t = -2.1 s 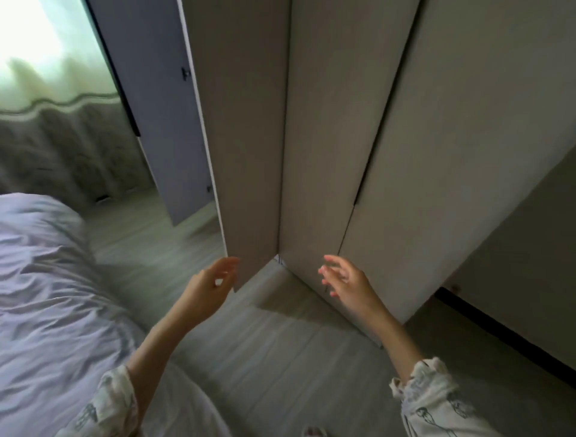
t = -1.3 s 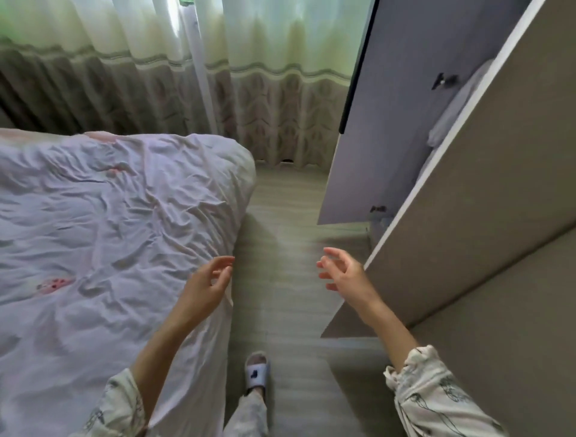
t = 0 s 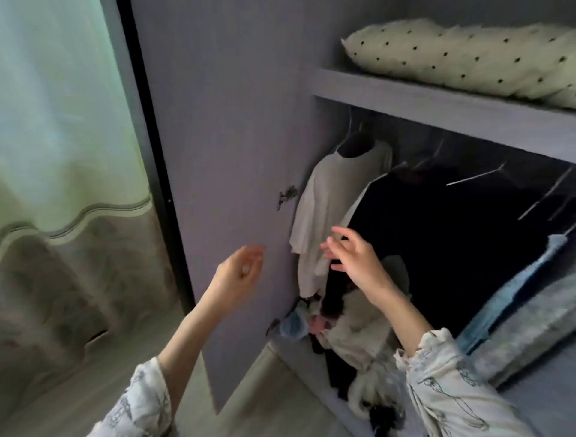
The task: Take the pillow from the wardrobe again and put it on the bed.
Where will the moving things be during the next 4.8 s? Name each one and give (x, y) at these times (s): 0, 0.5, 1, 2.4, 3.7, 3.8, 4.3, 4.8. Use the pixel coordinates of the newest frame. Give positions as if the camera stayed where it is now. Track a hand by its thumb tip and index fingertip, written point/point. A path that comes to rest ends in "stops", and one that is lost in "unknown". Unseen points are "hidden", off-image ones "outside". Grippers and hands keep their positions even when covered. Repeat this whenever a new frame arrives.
cream pillow with black polka dots: (481, 59) (481, 59) (520, 45) (492, 60) (493, 80) (490, 88) (468, 106) (497, 95)
left hand: (259, 256)/(265, 246) (410, 124)/(418, 110) (480, 76)/(507, 20) (469, 174)/(464, 130) (477, 75)/(464, 53) (486, 62)/(489, 30) (504, 118)/(488, 74) (491, 102)/(497, 56)
right hand: (328, 238)/(328, 227) (474, 112)/(486, 95) (542, 85)/outside (556, 193)/(575, 116) outside outside outside (559, 127)/outside

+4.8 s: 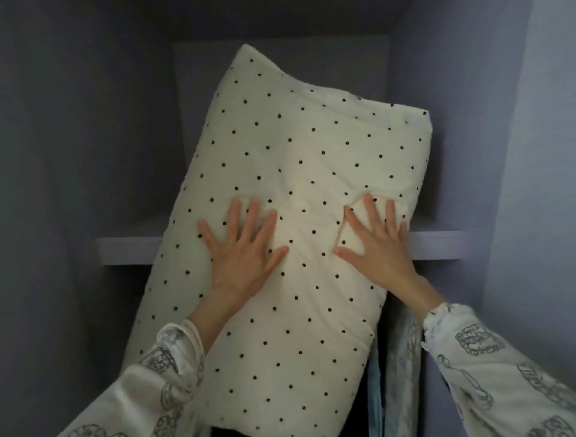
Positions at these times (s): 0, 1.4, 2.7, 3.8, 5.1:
cream pillow with black polka dots: (286, 248) (289, 270) hidden hidden hidden
left hand: (284, 244)/(269, 208) (233, 273)/(173, 256) unknown
right hand: (334, 247)/(347, 205) (336, 264)/(383, 234) unknown

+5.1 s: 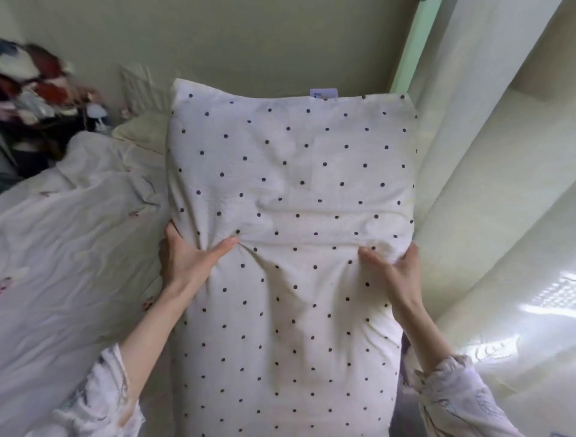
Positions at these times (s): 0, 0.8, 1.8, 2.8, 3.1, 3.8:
cream pillow with black polka dots: (292, 266) (312, 152) (292, 111) (266, 115) (255, 124) (251, 146)
left hand: (236, 236)/(170, 213) (283, 138)/(251, 135) (272, 105)/(249, 112) (253, 113)/(239, 125) (239, 122)/(228, 133) (252, 152)/(241, 162)
right hand: (359, 248)/(379, 239) (343, 138)/(358, 136) (308, 97)/(317, 95) (267, 103)/(267, 102) (253, 111)/(254, 110) (263, 137)/(265, 140)

